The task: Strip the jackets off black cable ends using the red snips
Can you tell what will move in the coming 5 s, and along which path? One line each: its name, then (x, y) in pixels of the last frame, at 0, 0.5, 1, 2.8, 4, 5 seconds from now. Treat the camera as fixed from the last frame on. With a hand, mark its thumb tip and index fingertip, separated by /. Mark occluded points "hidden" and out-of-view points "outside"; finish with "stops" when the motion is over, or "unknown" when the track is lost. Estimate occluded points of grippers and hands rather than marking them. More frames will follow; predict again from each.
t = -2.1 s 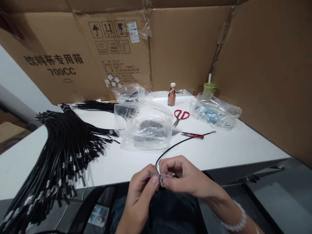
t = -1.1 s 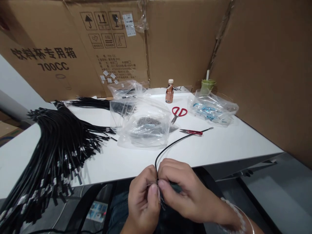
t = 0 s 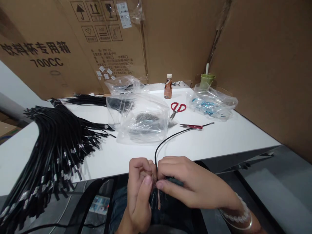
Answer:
black cable: (172, 136) (174, 134) (174, 134) (176, 133) (162, 155) (156, 149)
red snips: (192, 127) (192, 127) (192, 127) (192, 127) (190, 125) (148, 112)
left hand: (146, 174)/(150, 176) (148, 167)/(152, 174) (154, 167)/(155, 186) unknown
right hand: (154, 188)/(168, 193) (156, 165)/(167, 173) (154, 167)/(164, 176) (160, 163)/(168, 172) (188, 125)/(190, 125) (145, 115)/(147, 115)

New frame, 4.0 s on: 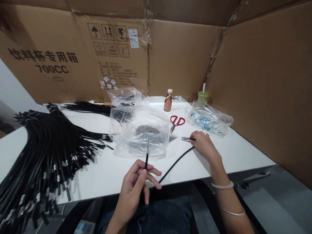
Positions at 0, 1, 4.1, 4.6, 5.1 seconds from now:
black cable: (167, 173) (159, 165) hidden (147, 151) (171, 170)
red snips: (191, 139) (150, 125) hidden (78, 167) (136, 130)
left hand: (149, 167)/(150, 170) (134, 136)/(134, 133) unknown
right hand: (189, 140)/(191, 140) (148, 128)/(150, 128) unknown

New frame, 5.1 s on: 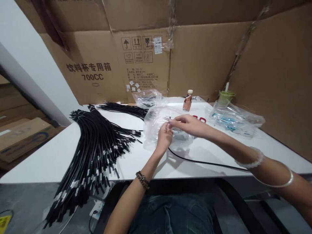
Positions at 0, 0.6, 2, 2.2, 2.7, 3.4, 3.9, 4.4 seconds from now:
black cable: (197, 161) (186, 161) (183, 156) (183, 157) (183, 157) (183, 156) (183, 156) (185, 159)
red snips: (174, 121) (177, 117) hidden (177, 109) (175, 111) (179, 108) stops
left hand: (171, 122)/(170, 121) (168, 129)/(166, 126) (168, 124)/(165, 119) (168, 123)/(165, 118) (168, 122)/(165, 118) (167, 122)/(167, 116) (168, 120)/(166, 117) (170, 118)/(168, 118)
right hand: (167, 121)/(169, 130) (173, 120)/(181, 123) unknown

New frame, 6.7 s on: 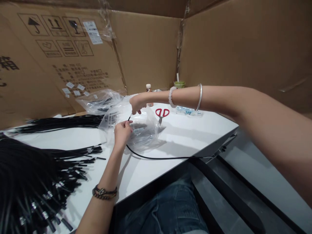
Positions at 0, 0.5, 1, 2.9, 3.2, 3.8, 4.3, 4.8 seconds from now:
black cable: (155, 159) (155, 159) hidden (160, 165) (162, 168) stops

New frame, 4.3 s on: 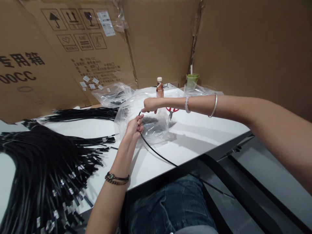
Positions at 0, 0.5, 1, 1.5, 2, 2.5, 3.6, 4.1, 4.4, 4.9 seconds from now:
black cable: (168, 162) (169, 162) (171, 163) (171, 163) (167, 162) (166, 165) (165, 168) (150, 177) (147, 179) (149, 174)
left hand: (140, 112)/(143, 114) (141, 113)/(142, 114) (142, 113)/(141, 115) (144, 115)/(143, 117) (138, 111)/(139, 112) (133, 111)/(136, 112) (138, 112)/(141, 113) (141, 116)/(140, 116) (138, 113)/(137, 113) (137, 111)/(138, 112)
right hand: (141, 113)/(148, 113) (142, 110)/(149, 111) (141, 109)/(149, 111) (144, 109)/(151, 110) (141, 109)/(149, 109) (138, 112)/(143, 112) (139, 109)/(145, 111) (142, 106)/(149, 112) (142, 106)/(150, 111) (140, 112)/(146, 112)

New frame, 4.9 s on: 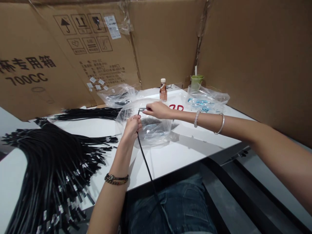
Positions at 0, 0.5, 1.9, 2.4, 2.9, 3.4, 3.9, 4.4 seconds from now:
black cable: (150, 174) (150, 174) (151, 175) (136, 150) (142, 149) (148, 147) (148, 147) (142, 133)
red snips: (148, 109) (147, 108) (150, 108) (157, 107) (167, 142) (165, 141) (166, 141) (156, 123)
left hand: (140, 112)/(141, 113) (140, 112)/(141, 112) (144, 113)/(145, 114) (139, 122)/(144, 123) (142, 146)/(148, 145) (148, 146)/(153, 142) (148, 147)/(151, 144) (143, 134)/(148, 136)
right hand: (143, 112)/(149, 113) (143, 112)/(148, 112) (146, 113)/(150, 112) (152, 108)/(158, 113) (162, 145)/(162, 138) (163, 141)/(162, 135) (164, 141)/(162, 136) (153, 125)/(157, 126)

